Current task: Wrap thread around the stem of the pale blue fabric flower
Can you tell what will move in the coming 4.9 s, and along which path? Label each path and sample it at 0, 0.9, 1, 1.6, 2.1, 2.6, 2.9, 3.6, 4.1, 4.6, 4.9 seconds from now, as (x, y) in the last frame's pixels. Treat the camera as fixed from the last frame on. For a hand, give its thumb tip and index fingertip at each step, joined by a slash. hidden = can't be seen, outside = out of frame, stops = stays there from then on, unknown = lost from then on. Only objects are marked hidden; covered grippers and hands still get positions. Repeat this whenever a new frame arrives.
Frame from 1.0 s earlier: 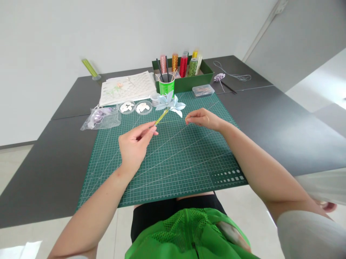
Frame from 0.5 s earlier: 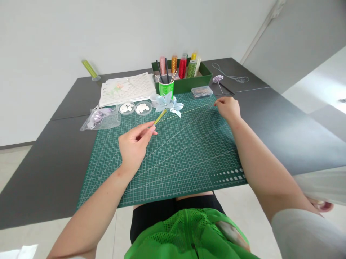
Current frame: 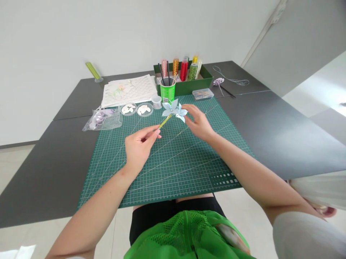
pale blue fabric flower with green stem: (172, 114) (172, 115) (173, 118) (186, 143) (194, 151) (185, 127) (176, 117) stops
thin green thread: (201, 115) (194, 128) (195, 127) (171, 140) (174, 138) (169, 138) (189, 142) (198, 116) (196, 120) (196, 123) (195, 124)
left hand: (158, 131)/(160, 125) (159, 131)/(161, 127) (160, 132)/(162, 128) (169, 146)/(171, 148) (174, 153)/(175, 155) (164, 139)/(167, 132) (160, 133)/(162, 129) stops
right hand: (184, 116)/(177, 110) (169, 138)/(164, 138) (170, 140)/(165, 142) (177, 139)/(167, 138) (176, 130)/(169, 129) (174, 139)/(169, 139) (176, 129)/(173, 133) (214, 106)/(210, 108) (169, 131)/(161, 124) (170, 137)/(164, 137) (172, 139)/(167, 140)

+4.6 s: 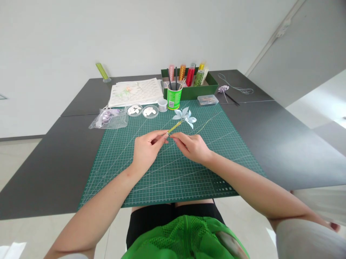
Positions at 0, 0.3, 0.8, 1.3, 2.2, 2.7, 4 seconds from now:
pale blue fabric flower with green stem: (182, 121) (181, 122) (188, 134) (195, 154) (181, 122) (176, 121) (199, 155)
thin green thread: (202, 127) (201, 129) (174, 141) (179, 146) (173, 142) (171, 141) (182, 145)
left hand: (167, 135)/(170, 132) (167, 135)/(169, 133) (171, 145)/(172, 149) (176, 154)/(177, 156) (166, 135)/(168, 136) (164, 134)/(165, 135) (180, 157)/(182, 159)
right hand: (176, 140)/(170, 139) (178, 142)/(172, 142) (182, 141)/(173, 144) (182, 137)/(183, 142) (176, 142)/(176, 147) (177, 145)/(178, 151) (182, 135)/(177, 136)

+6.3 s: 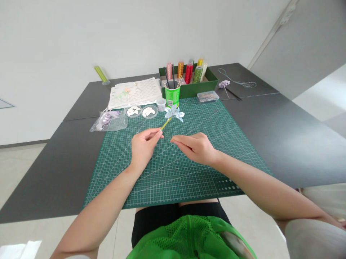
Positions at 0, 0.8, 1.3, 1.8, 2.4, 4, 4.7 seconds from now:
pale blue fabric flower with green stem: (172, 117) (192, 148) (199, 155) (179, 123) (170, 112) (197, 152) (190, 134)
thin green thread: (168, 137) (178, 139) (181, 142) (174, 139) (168, 135) (181, 141) hidden
left hand: (162, 132)/(162, 129) (175, 150)/(177, 153) (179, 156)/(181, 159) (163, 134)/(164, 134) (157, 129)/(158, 127) (178, 154)/(180, 154) (171, 142)/(173, 142)
right hand: (176, 143)/(170, 143) (183, 133)/(175, 132) (179, 131)/(173, 131) unknown

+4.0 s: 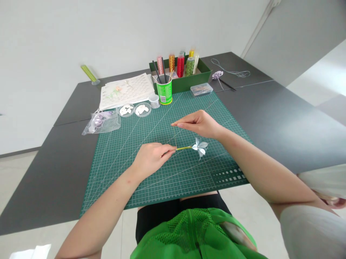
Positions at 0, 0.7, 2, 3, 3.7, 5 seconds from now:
pale blue fabric flower with green stem: (193, 147) (184, 130) (173, 116) (174, 123) (194, 150) (161, 111)
thin green thread: (175, 137) hidden (193, 128) (166, 139) (176, 138) (161, 135)
left hand: (174, 151)/(176, 151) (165, 140)/(167, 140) (159, 134)/(162, 128) (159, 137)/(162, 136) (175, 152)/(175, 153) (148, 127)/(149, 126)
right hand: (176, 126)/(171, 127) (173, 137)/(171, 137) (164, 135)/(155, 130) (172, 138)/(171, 145) (174, 123)/(170, 124) (171, 147)/(169, 149)

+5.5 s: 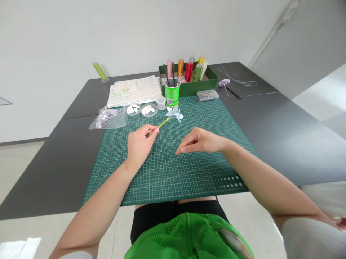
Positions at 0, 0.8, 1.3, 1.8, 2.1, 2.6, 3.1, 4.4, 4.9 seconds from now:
pale blue fabric flower with green stem: (171, 117) (196, 149) (199, 150) (196, 139) (194, 135) (187, 126) (199, 145) (186, 124) (181, 121)
thin green thread: (168, 142) (181, 136) (181, 139) (179, 138) (187, 129) (175, 140) (180, 146) (173, 138) (171, 138)
left hand: (157, 130)/(159, 130) (176, 150)/(177, 152) (179, 152)/(180, 154) (175, 146)/(179, 143) (175, 144)/(178, 142) (173, 140)/(176, 138) (180, 153)/(176, 153) (171, 137)/(168, 137) (170, 135)/(170, 133)
right hand: (179, 153)/(175, 156) (185, 123)/(178, 123) (182, 128)/(176, 128) (180, 133)/(179, 135) (192, 110)/(194, 113) (176, 138)/(173, 139) (179, 142)/(180, 143) (174, 138)/(175, 142) (174, 140)/(171, 145)

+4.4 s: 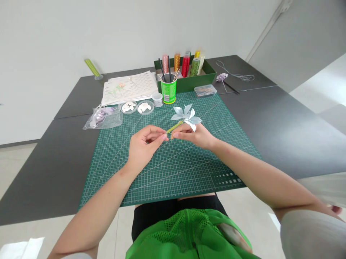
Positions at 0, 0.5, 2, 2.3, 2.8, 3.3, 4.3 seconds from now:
pale blue fabric flower with green stem: (183, 121) (178, 118) (196, 155) (197, 149) (178, 120) stops
thin green thread: (170, 136) (168, 136) (178, 146) (177, 143) (169, 138) stops
left hand: (168, 135)/(165, 135) (167, 133)/(167, 131) (175, 155)/(177, 157) (175, 152)/(177, 154) (165, 134)/(166, 130) stops
right hand: (171, 137)/(173, 140) (171, 138)/(169, 143) (177, 138)/(178, 142) (177, 138)/(178, 141) (173, 141)/(171, 144) (168, 136)/(165, 139) (165, 135)/(164, 135)

